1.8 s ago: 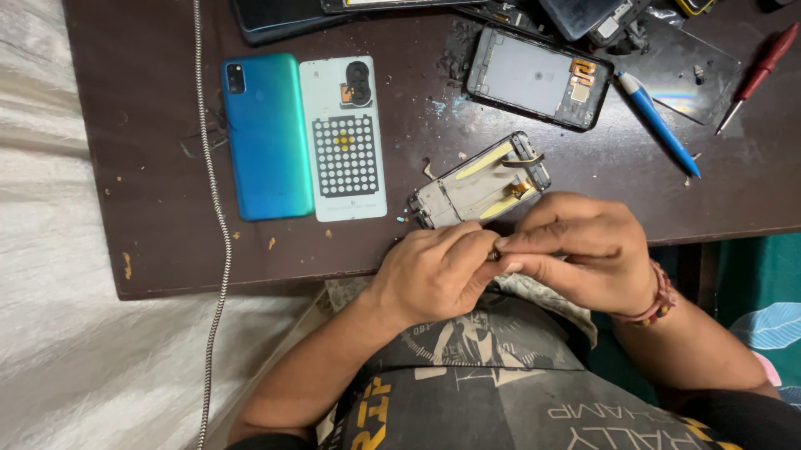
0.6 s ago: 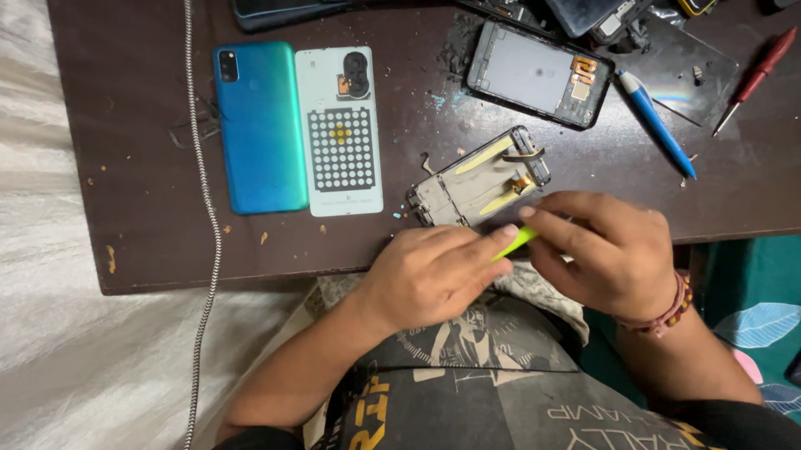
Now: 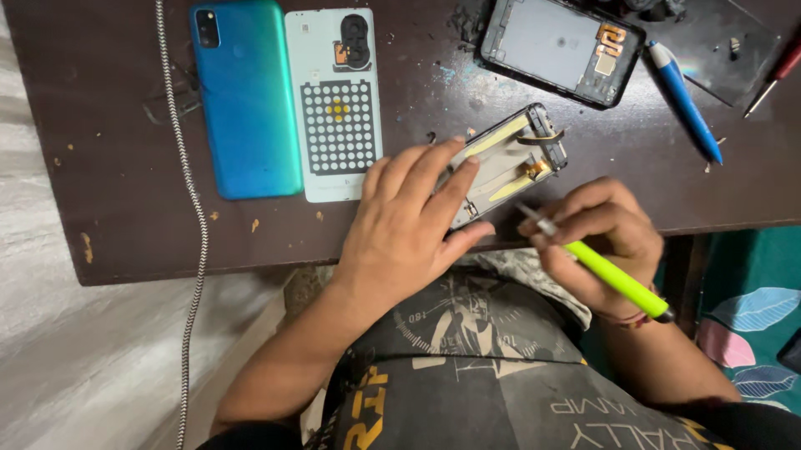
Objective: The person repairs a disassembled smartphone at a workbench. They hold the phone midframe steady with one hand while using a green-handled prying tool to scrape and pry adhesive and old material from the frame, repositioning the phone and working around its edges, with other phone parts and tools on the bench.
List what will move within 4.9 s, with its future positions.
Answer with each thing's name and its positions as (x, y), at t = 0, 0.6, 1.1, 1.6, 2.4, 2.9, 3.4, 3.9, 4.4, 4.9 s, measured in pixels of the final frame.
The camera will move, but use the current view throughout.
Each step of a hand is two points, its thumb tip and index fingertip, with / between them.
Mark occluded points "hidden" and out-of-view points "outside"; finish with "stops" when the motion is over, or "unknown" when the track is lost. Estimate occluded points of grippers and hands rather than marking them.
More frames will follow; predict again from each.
green-handled craft knife: (603, 269) (543, 252) (537, 249) (532, 248) (541, 243) (537, 240) (534, 241) (544, 244) (534, 242) (543, 245)
phone midframe with yellow adhesive strips: (491, 171) (486, 162) (480, 158) stops
left hand: (487, 232)/(469, 164) (471, 219)/(462, 151) (464, 220)/(455, 151) (463, 222)/(451, 152) (463, 225)/(451, 152) (463, 223)/(449, 151) (462, 224)/(450, 151) (464, 219)/(450, 151) stops
right hand: (541, 243)/(559, 239) (490, 235)/(502, 224) (483, 229)/(494, 217) (479, 226)/(492, 216) (481, 220)/(495, 215) (478, 216)/(495, 209) (476, 218)/(490, 210) (483, 220)/(499, 214) (477, 217)/(493, 210) (485, 221)/(503, 216)

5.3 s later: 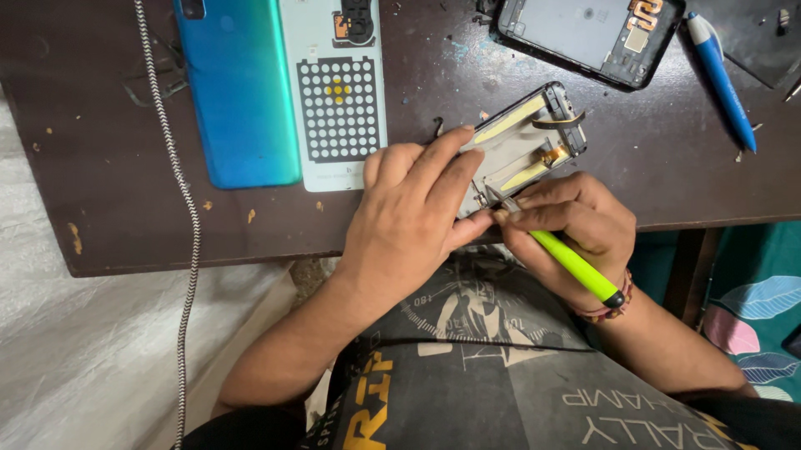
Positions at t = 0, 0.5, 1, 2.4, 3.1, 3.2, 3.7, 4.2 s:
green-handled craft knife: (562, 252) (557, 253) (553, 251) (561, 246) (580, 245) (571, 247) (517, 236) (531, 229)
left hand: (483, 222)/(475, 153) (481, 226)/(473, 158) (482, 224)/(475, 155) (488, 217)/(478, 145) (494, 221)/(479, 136) stops
right hand: (505, 226)/(517, 218) (496, 225)/(512, 219) (499, 223)/(516, 217) (504, 219)/(520, 211) (528, 202)/(542, 197) (528, 190)/(535, 181) (500, 197)/(493, 178) (510, 179)/(520, 166)

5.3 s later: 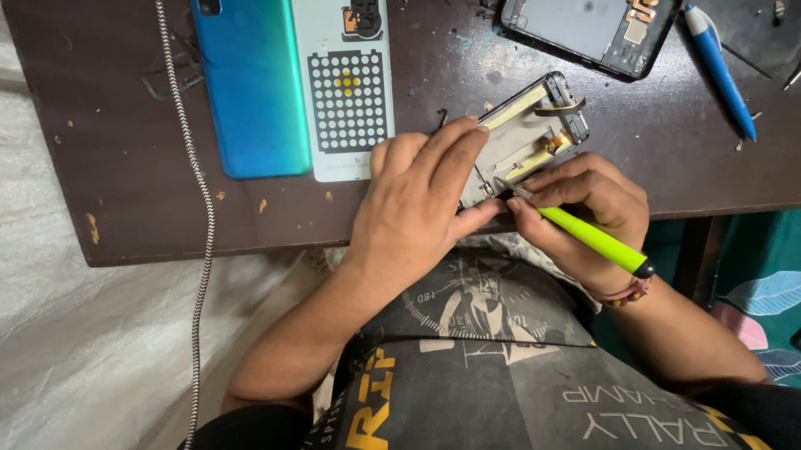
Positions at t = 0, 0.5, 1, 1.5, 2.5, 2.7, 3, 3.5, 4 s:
green-handled craft knife: (581, 230) (567, 237) (574, 237) (568, 236) stops

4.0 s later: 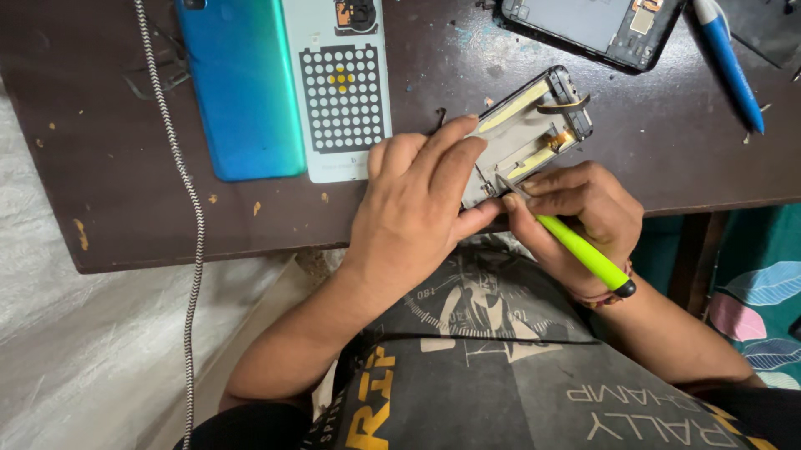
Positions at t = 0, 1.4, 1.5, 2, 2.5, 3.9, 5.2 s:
right hand: (507, 200)/(538, 204) (521, 195)/(553, 197) (517, 197)/(550, 201) (502, 209)/(532, 206) (504, 203)/(534, 204) (516, 205)/(547, 207) (516, 204)/(545, 212)

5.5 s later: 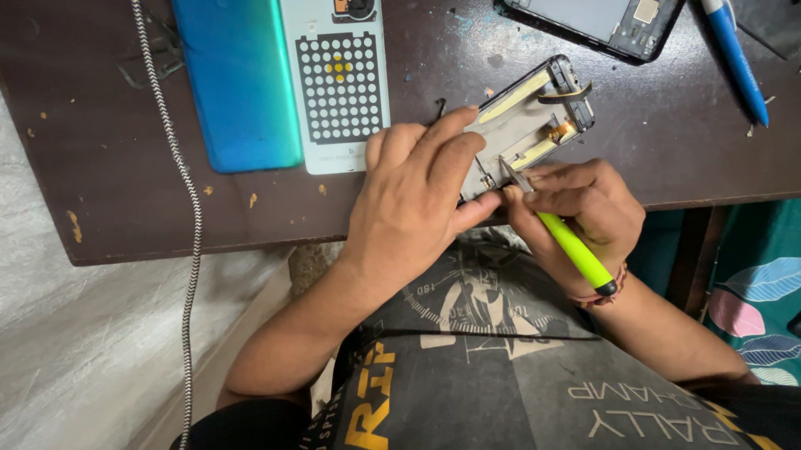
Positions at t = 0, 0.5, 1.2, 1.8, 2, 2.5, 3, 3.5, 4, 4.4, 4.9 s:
green-handled craft knife: (563, 234) (569, 230) (548, 218) (523, 217) (521, 214) (553, 213) (585, 214) (614, 230) (664, 255) (673, 233) (757, 233)
small scrap of adhesive: hidden hidden hidden hidden hidden hidden hidden (552, 138) (598, 196) (587, 189) (584, 186)
left hand: (492, 205)/(475, 140) (493, 206)/(473, 140) (494, 208)/(472, 147) (490, 209)/(470, 147) (491, 212)/(472, 147) (500, 205)/(476, 150) (503, 205)/(475, 151) (506, 201)/(476, 149) (507, 197)/(474, 150) (514, 202)/(473, 141) (518, 201)/(483, 134)
right hand: (508, 197)/(539, 202) (516, 191)/(544, 199) (519, 175)/(521, 156) (507, 173)/(508, 161) (511, 178)/(517, 169) (533, 166)/(547, 160) (571, 163)/(587, 158) (590, 175)/(604, 177) (610, 204)/(623, 216) (607, 186)/(648, 190) (712, 170)/(692, 159)

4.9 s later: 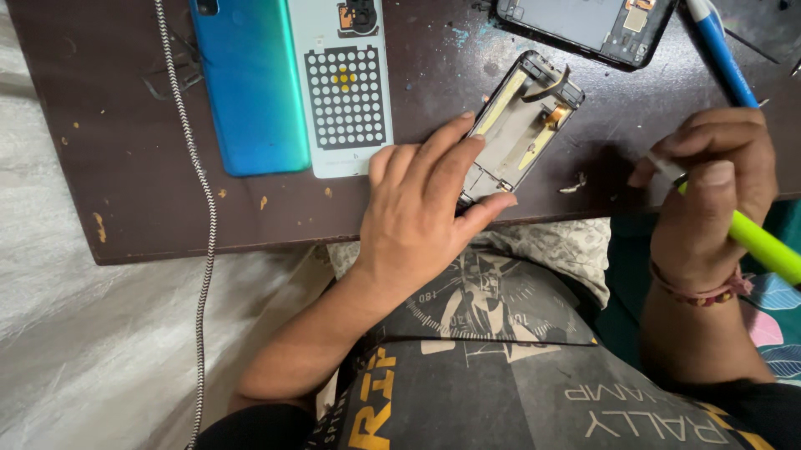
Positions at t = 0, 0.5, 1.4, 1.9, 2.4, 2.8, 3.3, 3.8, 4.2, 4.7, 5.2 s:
green-handled craft knife: (745, 229) (634, 234) (628, 213) (624, 210) (622, 214) (616, 209) (619, 209) (618, 208) (611, 207) stops
phone midframe with yellow adhesive strips: (509, 134) (522, 137) (526, 126) (527, 125) (522, 126) stops
left hand: (512, 200)/(475, 136) (514, 231)/(503, 208) (541, 221)/(540, 154) (541, 220)/(540, 153) (540, 222)/(539, 157) stops
right hand: (697, 168)/(680, 158) (571, 198)/(597, 195) (571, 185)/(601, 185) (570, 179)/(601, 182) (572, 177)/(602, 183) (568, 177)/(597, 181) (570, 174)/(599, 180) (568, 175)/(598, 177) stops

